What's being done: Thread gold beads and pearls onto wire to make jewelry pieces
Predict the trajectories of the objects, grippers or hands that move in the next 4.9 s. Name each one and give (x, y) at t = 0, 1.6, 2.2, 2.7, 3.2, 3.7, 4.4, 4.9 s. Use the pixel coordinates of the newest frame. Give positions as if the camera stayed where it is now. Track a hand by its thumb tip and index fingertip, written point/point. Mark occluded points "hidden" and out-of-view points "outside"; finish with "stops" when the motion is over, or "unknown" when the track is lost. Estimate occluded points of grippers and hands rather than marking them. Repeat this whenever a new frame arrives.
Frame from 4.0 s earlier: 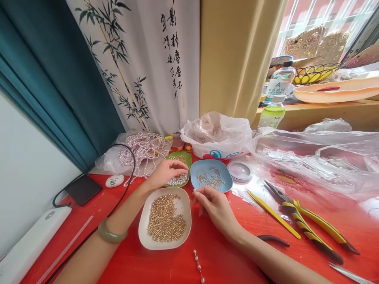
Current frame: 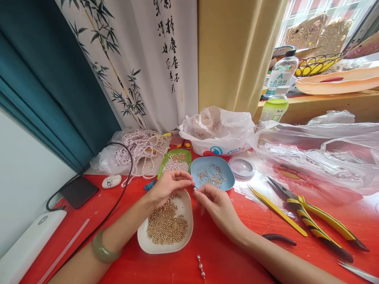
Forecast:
wire strand with pearls and gold beads: (201, 265) (199, 243) (203, 257) (211, 256) (212, 257) (215, 219) (208, 196) (200, 189)
left hand: (193, 183)/(191, 180) (197, 164)/(195, 165) (198, 186)/(199, 177) (211, 227)/(214, 219) (213, 237)/(221, 234) (213, 209)/(217, 207) (193, 182)/(193, 180) (195, 188)/(196, 186)
right hand: (197, 192)/(197, 202) outside (200, 188)/(199, 194) (208, 187)/(207, 193) (208, 184)/(205, 190) (217, 201)/(207, 197) (227, 205)/(223, 207) (206, 196)/(201, 188)

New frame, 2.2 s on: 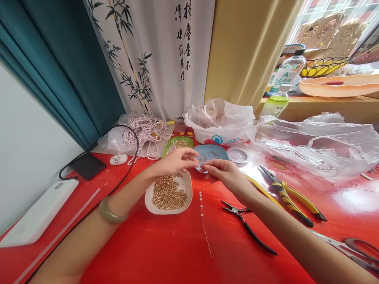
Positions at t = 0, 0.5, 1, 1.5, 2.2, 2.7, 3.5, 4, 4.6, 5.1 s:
wire strand with pearls and gold beads: (202, 215) (208, 215) (209, 215) (213, 191) (208, 173) (203, 167) (198, 176) (194, 168) (196, 171) (241, 197)
left hand: (201, 164)/(202, 158) (209, 197)/(212, 193) (210, 203)/(216, 202) (212, 183)/(215, 182) (197, 161)/(197, 160) (199, 165)/(199, 164) (184, 163)/(184, 160) (186, 167)/(188, 164) (190, 170)/(191, 166) (190, 170)/(189, 167)
right hand: (203, 166)/(201, 170) (210, 164)/(209, 169) (211, 161)/(207, 166) (216, 177)/(207, 174) (224, 181)/(220, 184) (207, 172)/(203, 167) (203, 180)/(203, 186) (198, 170)/(198, 175) (203, 177)/(202, 181) (202, 177)/(202, 183)

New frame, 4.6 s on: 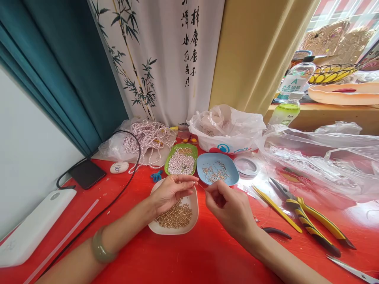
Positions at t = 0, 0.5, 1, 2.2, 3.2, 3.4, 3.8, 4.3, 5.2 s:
wire strand with pearls and gold beads: (202, 186) (256, 221) (255, 221) (255, 222) (252, 219) stops
left hand: (195, 184)/(196, 179) (195, 184)/(194, 180) (194, 185)/(192, 181) (194, 185)/(192, 182) (195, 185)/(192, 182) (195, 186)/(192, 182) (194, 182)/(195, 177) (193, 182)/(193, 178) (181, 182)/(185, 183)
right hand: (211, 193)/(209, 199) (210, 194)/(210, 201) (208, 194)/(208, 202) (208, 195)/(208, 202) (200, 195)/(199, 200) (200, 195)/(199, 200) (203, 188)/(203, 195) (204, 195)/(204, 200) (204, 186)/(204, 193)

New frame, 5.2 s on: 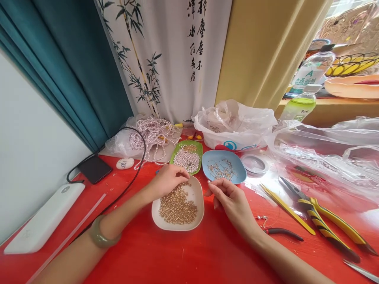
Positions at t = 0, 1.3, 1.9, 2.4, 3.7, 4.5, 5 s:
wire strand with pearls and gold beads: (262, 219) (221, 174) (226, 187) (224, 188) (229, 178) (232, 198) (230, 199)
left hand: (186, 180)/(190, 180) (217, 160)/(214, 163) (183, 127)/(182, 129) (186, 129)/(185, 128) (224, 190)/(221, 177) (228, 216)/(226, 204) (222, 214)/(224, 205)
right hand: (210, 183)/(210, 191) (217, 181)/(217, 188) (230, 177)/(226, 180) (221, 182)/(224, 187) (235, 160)/(235, 167) (254, 147)/(255, 151) (258, 145)/(259, 148)

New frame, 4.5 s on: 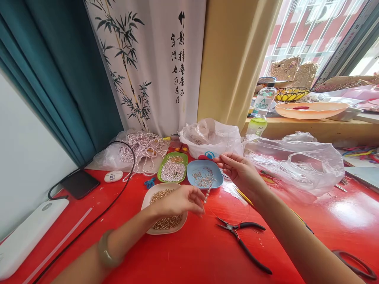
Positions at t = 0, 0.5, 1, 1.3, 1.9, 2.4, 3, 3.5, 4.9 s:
wire strand with pearls and gold beads: (207, 196) (206, 198) (209, 195) (219, 213) (209, 193) (207, 195) (199, 197) (197, 196) hidden
left hand: (205, 212)/(204, 202) (202, 212)/(203, 205) (198, 185)/(199, 182) (196, 178)/(197, 176) (171, 152)/(168, 155) (166, 159)/(165, 159) (193, 175)/(193, 176) (189, 178)/(190, 181) (175, 195)/(178, 196)
right hand: (220, 155)/(222, 158) (224, 153)/(225, 155) (211, 164)/(212, 167) (198, 182)/(199, 186) (200, 185)/(203, 190) (201, 188)/(199, 187) (200, 179)/(194, 173) (194, 183)/(193, 186) (192, 189)/(191, 195)

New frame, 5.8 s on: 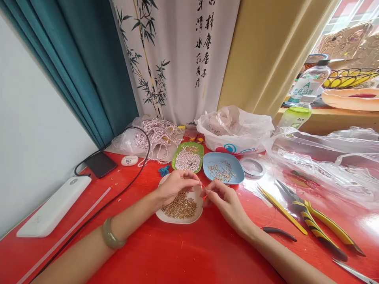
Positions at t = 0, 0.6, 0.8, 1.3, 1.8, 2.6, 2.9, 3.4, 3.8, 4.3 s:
left hand: (200, 183)/(199, 183) (200, 182)/(199, 180) (200, 182)/(199, 181) (200, 183)/(199, 181) (200, 182)/(199, 181) (184, 168)/(188, 166) (187, 162)/(190, 162) (190, 164)/(190, 162) (200, 175)/(201, 173) (201, 178)/(200, 174)
right hand: (207, 191)/(207, 196) (211, 195)/(212, 199) (211, 195)/(213, 199) (210, 194)/(212, 200) (208, 193)/(208, 198) (205, 185)/(206, 192) (205, 185)/(204, 192) (207, 183)/(207, 190) (207, 186)/(210, 194) (208, 187)/(210, 195)

